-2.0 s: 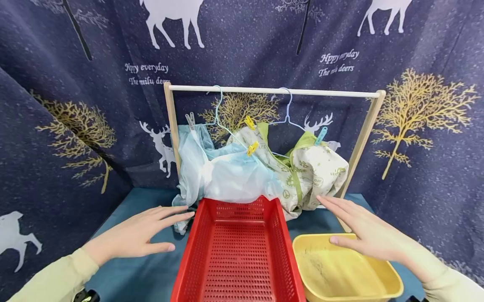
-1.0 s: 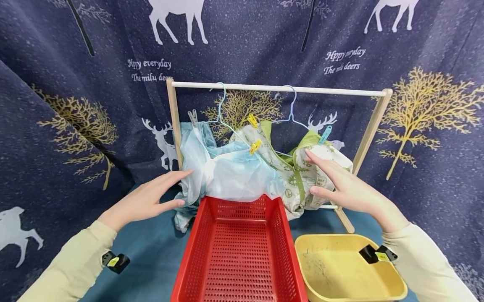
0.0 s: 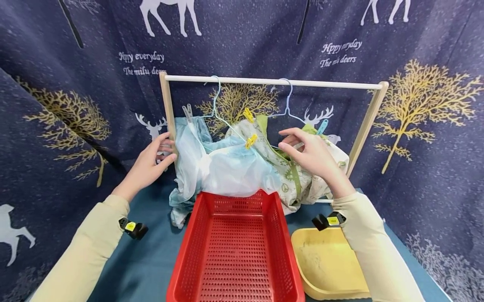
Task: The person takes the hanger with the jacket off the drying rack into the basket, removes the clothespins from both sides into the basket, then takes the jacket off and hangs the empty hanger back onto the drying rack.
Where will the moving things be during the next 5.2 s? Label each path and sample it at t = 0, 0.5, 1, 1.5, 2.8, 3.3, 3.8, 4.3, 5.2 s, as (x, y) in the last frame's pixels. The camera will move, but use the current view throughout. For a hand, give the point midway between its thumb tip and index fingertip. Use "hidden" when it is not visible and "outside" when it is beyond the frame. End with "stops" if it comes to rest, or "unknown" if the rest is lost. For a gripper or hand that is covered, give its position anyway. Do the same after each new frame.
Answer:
light blue and white jacket: (221, 169) (221, 169) (221, 169) (221, 169) (219, 169) (219, 170) (221, 168) (224, 164) (232, 160)
light teal wire hanger: (216, 117) (216, 117) (216, 117) (216, 117) (215, 118) (215, 118) (218, 115) (225, 109) (240, 103)
yellow clothespin: (251, 141) (251, 141) (251, 141) (251, 141) (251, 141) (251, 141) (256, 135) (264, 131) (287, 127)
gray clothespin: (188, 112) (188, 112) (188, 112) (188, 112) (188, 112) (188, 114) (191, 113) (195, 107) (205, 99)
left hand: (170, 143) (166, 132) (160, 130) (165, 128) (169, 131) stops
right hand: (278, 140) (264, 143) (260, 142) (257, 143) (252, 153) (260, 152) (266, 148) (269, 143) (291, 138)

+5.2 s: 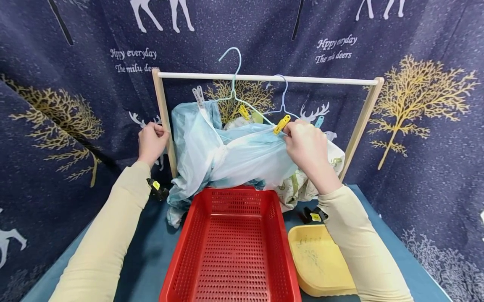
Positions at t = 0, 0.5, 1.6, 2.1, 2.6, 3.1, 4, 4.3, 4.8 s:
light blue and white jacket: (227, 158) (233, 151) (238, 139) (242, 133) (249, 147) (251, 170) (246, 185) (242, 188) (234, 202)
light teal wire hanger: (234, 100) (246, 90) (254, 67) (264, 57) (273, 81) (258, 118) (257, 157) (248, 175) (242, 192)
yellow clothespin: (282, 124) (296, 115) (310, 93) (323, 85) (329, 108) (321, 130) (316, 153) (315, 162) (317, 177)
gray clothespin: (199, 96) (209, 86) (212, 64) (218, 52) (230, 77) (218, 125) (214, 175) (211, 200) (207, 235)
right hand: (286, 135) (300, 125) (314, 103) (325, 93) (332, 117) (327, 137) (323, 159) (319, 164) (323, 178)

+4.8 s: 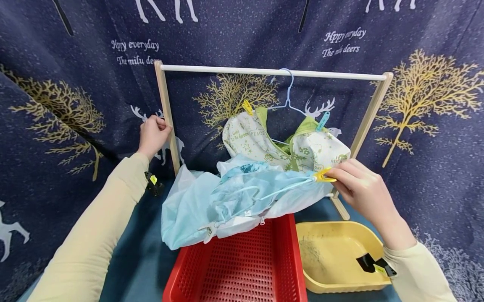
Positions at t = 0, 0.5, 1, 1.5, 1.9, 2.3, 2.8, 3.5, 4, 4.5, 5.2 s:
light blue and white jacket: (238, 200) (238, 203) (238, 208) stops
light teal wire hanger: (246, 190) (244, 188) (241, 194) (240, 197) stops
yellow clothespin: (324, 175) (316, 194) (307, 212) (300, 223) stops
gray clothespin: (209, 232) (198, 203) stops
left hand: (165, 125) (165, 125) (165, 126) (165, 125) (165, 125) (165, 126) (165, 126) (164, 133) (166, 141) (172, 168) (173, 207)
right hand: (329, 177) (319, 202) (311, 227) (304, 240) stops

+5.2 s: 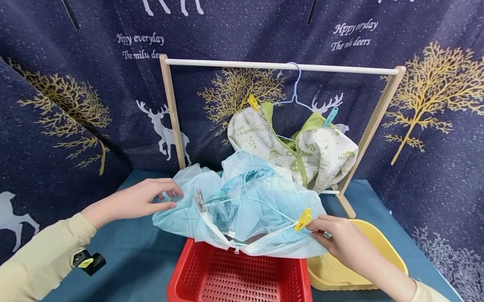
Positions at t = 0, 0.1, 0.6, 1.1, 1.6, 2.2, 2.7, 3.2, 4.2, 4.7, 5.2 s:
yellow clothespin: (303, 220) (303, 220) (304, 220) (304, 221) (303, 221) (303, 221) (302, 220) (303, 219) (307, 215) (311, 214) (325, 208)
left hand: (178, 202) (178, 206) (178, 218) (176, 219) (177, 219) stops
right hand: (308, 236) (308, 236) (308, 237) (308, 237) (310, 222) (308, 220) (308, 219) (310, 217) (316, 213) (321, 212) (336, 208)

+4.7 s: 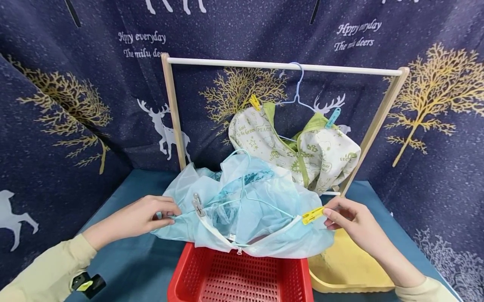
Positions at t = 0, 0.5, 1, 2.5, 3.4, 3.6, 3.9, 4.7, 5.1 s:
yellow clothespin: (313, 216) (327, 210) (341, 210) (340, 258) stops
right hand: (323, 214) (339, 210) (353, 211) (377, 205) (364, 197) (359, 194) (347, 190) (292, 173) (248, 178)

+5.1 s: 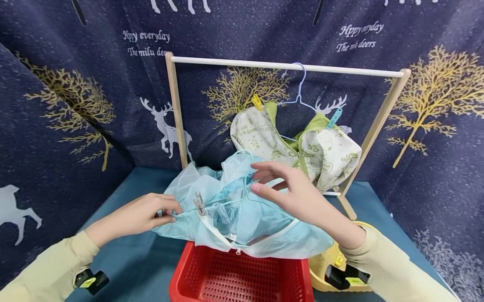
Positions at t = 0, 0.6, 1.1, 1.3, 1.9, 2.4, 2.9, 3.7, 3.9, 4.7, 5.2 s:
light blue and white jacket: (244, 209) (244, 222) (244, 222) (244, 223) (251, 203) (252, 203) (246, 224) (243, 221) (245, 216) (245, 209) (246, 209)
light teal wire hanger: (244, 195) (250, 167) (248, 178) (246, 184) (246, 189) (246, 189) (247, 179) (250, 165) (250, 165) (244, 195) (245, 194)
gray clothespin: (200, 204) (200, 204) (200, 206) (201, 201) (201, 202) (203, 206) (204, 202) (220, 206) (232, 204) (263, 199) (292, 190)
right hand: (251, 176) (204, 184) (194, 194) (194, 200) (195, 205) (198, 204) (199, 198) (221, 203) (234, 201) (268, 196) (300, 188)

